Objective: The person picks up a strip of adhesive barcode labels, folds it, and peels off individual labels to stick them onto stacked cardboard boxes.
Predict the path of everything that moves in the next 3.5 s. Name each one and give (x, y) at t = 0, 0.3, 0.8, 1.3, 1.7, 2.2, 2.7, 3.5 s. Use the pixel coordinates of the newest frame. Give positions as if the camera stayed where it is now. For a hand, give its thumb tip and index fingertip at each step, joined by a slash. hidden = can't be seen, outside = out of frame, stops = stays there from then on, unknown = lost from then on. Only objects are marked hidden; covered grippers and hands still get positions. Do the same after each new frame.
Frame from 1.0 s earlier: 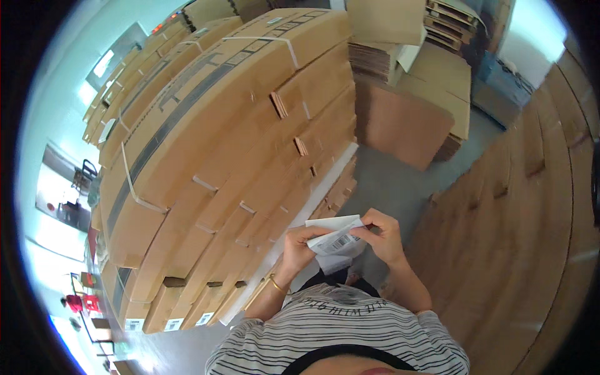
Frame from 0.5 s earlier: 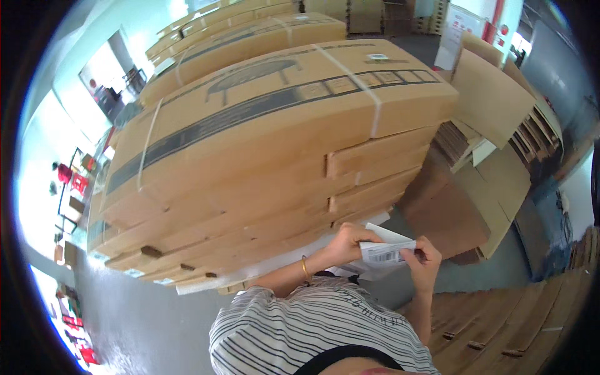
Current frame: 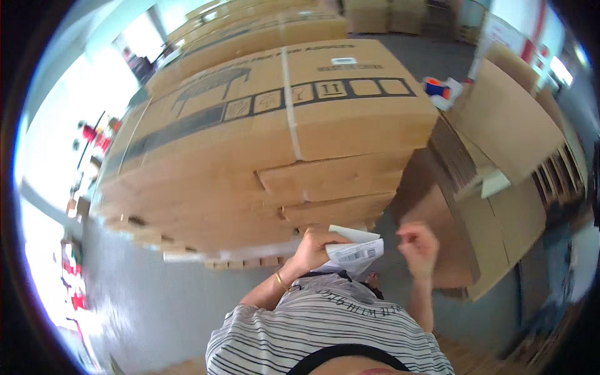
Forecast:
strip of white barcode labels: (354, 250) (393, 250) (400, 244) (393, 241) (398, 242) (413, 242) (409, 237) (390, 215)
left hand: (347, 251)/(350, 245) (383, 253)/(385, 245) (384, 247)/(393, 237) (385, 244)/(385, 235) (389, 246)/(391, 237) (402, 245)/(406, 236) (397, 237)/(399, 229) (383, 220)/(382, 215)
right hand: (402, 243)/(407, 239) (566, 283)/(556, 279) (567, 254)/(555, 251) (564, 242)/(549, 240) (564, 244)/(547, 244) (559, 254)/(542, 252) (547, 251)/(530, 246) (449, 160)/(448, 156)

